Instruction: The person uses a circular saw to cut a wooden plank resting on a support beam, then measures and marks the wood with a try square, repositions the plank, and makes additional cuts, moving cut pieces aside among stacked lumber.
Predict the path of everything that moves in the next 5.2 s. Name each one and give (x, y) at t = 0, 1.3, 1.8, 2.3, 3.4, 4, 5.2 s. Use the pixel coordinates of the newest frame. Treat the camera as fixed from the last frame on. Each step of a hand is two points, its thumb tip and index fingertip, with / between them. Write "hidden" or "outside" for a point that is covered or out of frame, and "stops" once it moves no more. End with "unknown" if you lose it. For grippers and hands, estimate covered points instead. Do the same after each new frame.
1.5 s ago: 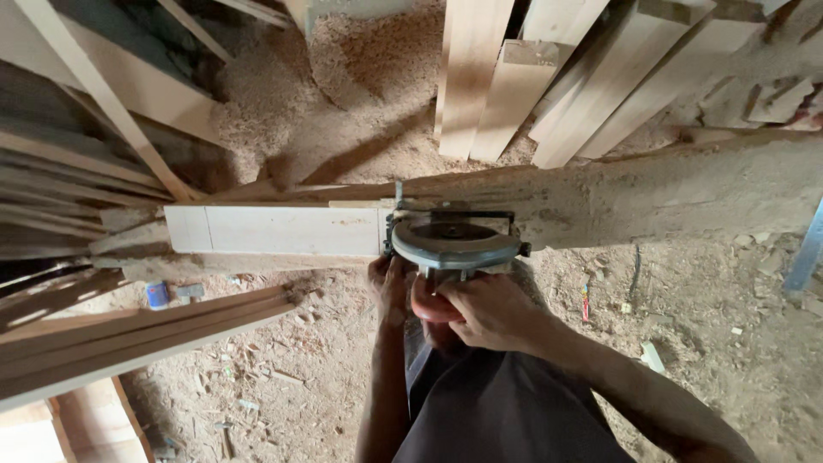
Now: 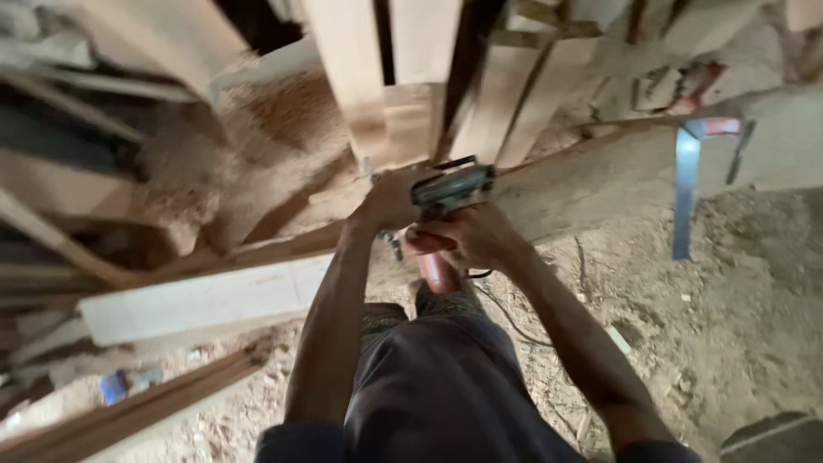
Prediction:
circular saw with red handle: (444, 216) (426, 229) stops
try square with orange handle: (687, 161) (401, 152) (332, 344) (342, 333) stops
left hand: (434, 209)/(442, 170) (254, 327)/(248, 317) (339, 331)/(356, 341) (343, 319)/(361, 334) (336, 325)/(357, 334) stops
right hand: (433, 246)/(414, 229) (507, 205)/(515, 194) (332, 276)/(330, 263) (330, 259)/(330, 251) (328, 266)/(324, 257) stops

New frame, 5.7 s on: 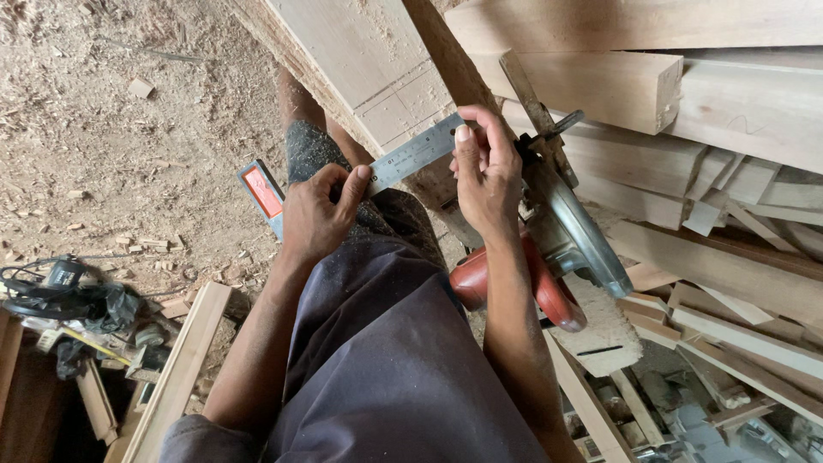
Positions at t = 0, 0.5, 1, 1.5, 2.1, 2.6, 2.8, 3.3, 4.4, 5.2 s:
circular saw with red handle: (558, 235) (558, 235) (558, 235) (558, 235) (558, 235) (550, 226) (556, 239) (568, 272) (554, 248) (557, 250)
try square with orange handle: (358, 185) (359, 185) (360, 209) (619, 274) (609, 346) (597, 336) stops
left hand: (365, 170)/(356, 192) (365, 169)/(354, 190) (377, 193)/(358, 210) (548, 333)/(557, 311) (487, 204)/(478, 170) (470, 184)/(495, 163) (510, 180)/(531, 161) (503, 195)/(518, 185) (474, 161)/(469, 159) (482, 162)/(479, 159)
right hand: (459, 131)/(457, 113) (459, 131)/(458, 115) (444, 181)/(462, 150) (624, 353)/(593, 353) (589, 331)/(600, 329) (535, 289)/(546, 236) (530, 275)/(533, 241) (524, 346)/(566, 304) (535, 333)/(583, 293) (535, 333)/(578, 291)

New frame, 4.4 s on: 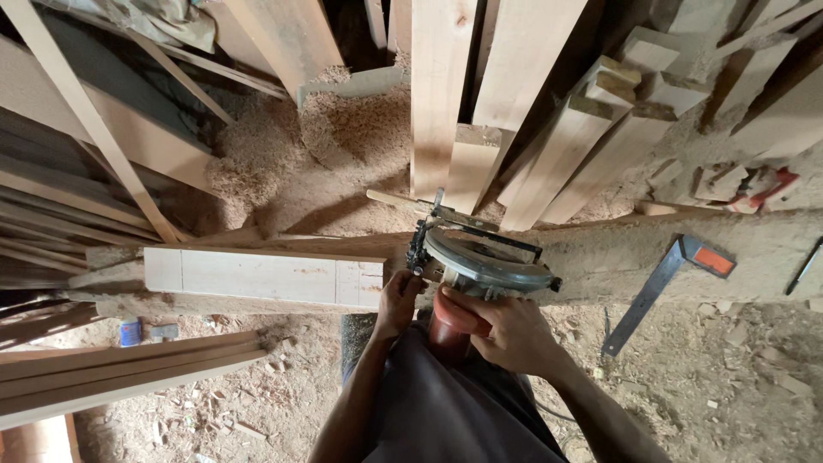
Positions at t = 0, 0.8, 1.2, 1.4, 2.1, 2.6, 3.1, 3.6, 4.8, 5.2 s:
circular saw with red handle: (476, 273) (478, 272) (478, 271) (478, 270) (477, 271) (470, 283) (468, 293) (456, 290) (403, 313) (404, 318)
left hand: (417, 277)/(421, 277) (420, 274)/(423, 273) (419, 273)/(424, 274) (419, 273)/(424, 274) (418, 273)/(424, 272) (414, 286)/(403, 271) (430, 270)/(416, 274) (410, 295)/(396, 292) (354, 308)/(341, 309) (355, 312)/(340, 312)
right hand: (472, 331)/(445, 288) (474, 331)/(446, 289) (471, 329)/(445, 289) (469, 327)/(442, 289) (471, 333)/(440, 293) (469, 338)/(436, 298) (460, 347)/(434, 306) (446, 350)/(423, 317) (390, 378)/(382, 354) (392, 384)/(385, 357)

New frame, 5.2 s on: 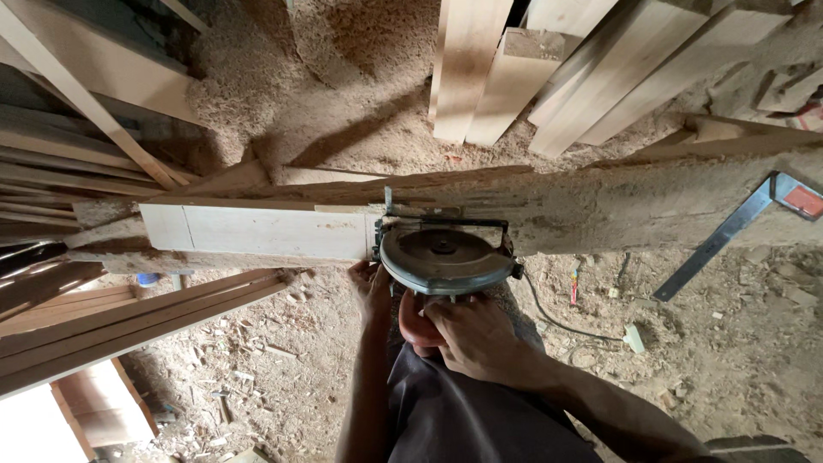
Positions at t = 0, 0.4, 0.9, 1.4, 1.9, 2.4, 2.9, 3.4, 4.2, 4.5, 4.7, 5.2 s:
circular saw with red handle: (444, 266) (441, 268) (436, 266) (419, 260) (377, 249) (292, 248) (206, 245) (158, 242) (255, 236) (419, 255) (484, 243) (561, 207)
thin wooden offcut strip: hidden hidden hidden hidden hidden hidden hidden hidden (199, 201) (243, 206) (235, 214) (212, 173)
left hand: (385, 257)/(367, 255) (383, 258)/(369, 257) (376, 260)/(371, 261) (363, 256)/(368, 260) (325, 244)/(334, 249) (240, 241)/(255, 247) (165, 239)/(178, 243) (106, 231)/(119, 233) (200, 231)/(190, 211) (289, 221)/(293, 195) (263, 200)/(249, 178) (421, 214)/(384, 183)
right hand: (440, 343)/(431, 314) (437, 340)/(425, 315) (427, 341)/(416, 314) (409, 336)/(401, 309) (361, 325)/(354, 298) (261, 318)/(258, 296) (151, 323)/(163, 293) (111, 316)/(102, 277) (241, 306)/(223, 267) (392, 312)/(381, 281) (460, 302)/(451, 268) (544, 266)/(537, 234)

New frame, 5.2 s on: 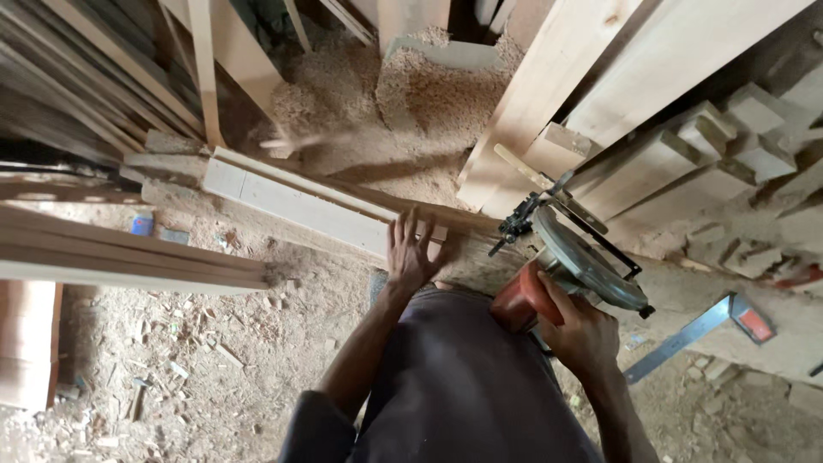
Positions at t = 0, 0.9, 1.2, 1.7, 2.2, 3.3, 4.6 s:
circular saw with red handle: (566, 261) (553, 242) (562, 258) (548, 277) (539, 279) stops
try square with orange handle: (697, 328) (697, 328) (697, 328) (697, 328) (725, 315) (747, 300) (705, 326)
pale wooden plank with pencil marks: (324, 210) (324, 213) (324, 213) (324, 213) (323, 211) (355, 222) (315, 225)
thin wooden offcut strip: (306, 140) (307, 159) hidden hidden hidden hidden hidden
left hand: (448, 236)/(427, 201) (550, 240)/(583, 219) (561, 252)/(580, 233) (527, 269)/(535, 239) (422, 244)/(422, 227) (433, 225)/(427, 217) (321, 199)/(305, 188)
right hand: (541, 305)/(543, 273) (547, 280)/(531, 252) (554, 290)/(541, 262) (700, 331)/(722, 348) (692, 314)/(670, 342) (712, 306)/(697, 332) (741, 310)/(716, 329)

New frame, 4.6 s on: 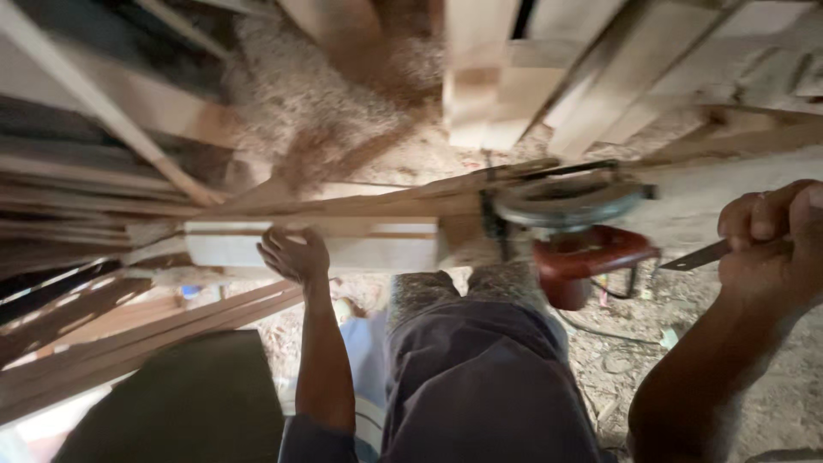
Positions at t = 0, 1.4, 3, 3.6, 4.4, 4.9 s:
try square with orange handle: (759, 242) (239, 136) (261, 192) (283, 203) hidden hidden
pale wooden plank with pencil marks: (312, 243) (332, 251) (333, 236) (349, 240) (337, 249) (336, 251)
left hand: (300, 226)/(279, 222) (187, 235)/(182, 244) (173, 226)/(167, 240) (178, 230)/(175, 240) stops
right hand: (805, 210)/(775, 239) (227, 153)/(227, 156) (235, 142)/(254, 153) (264, 150)/(270, 158) unknown

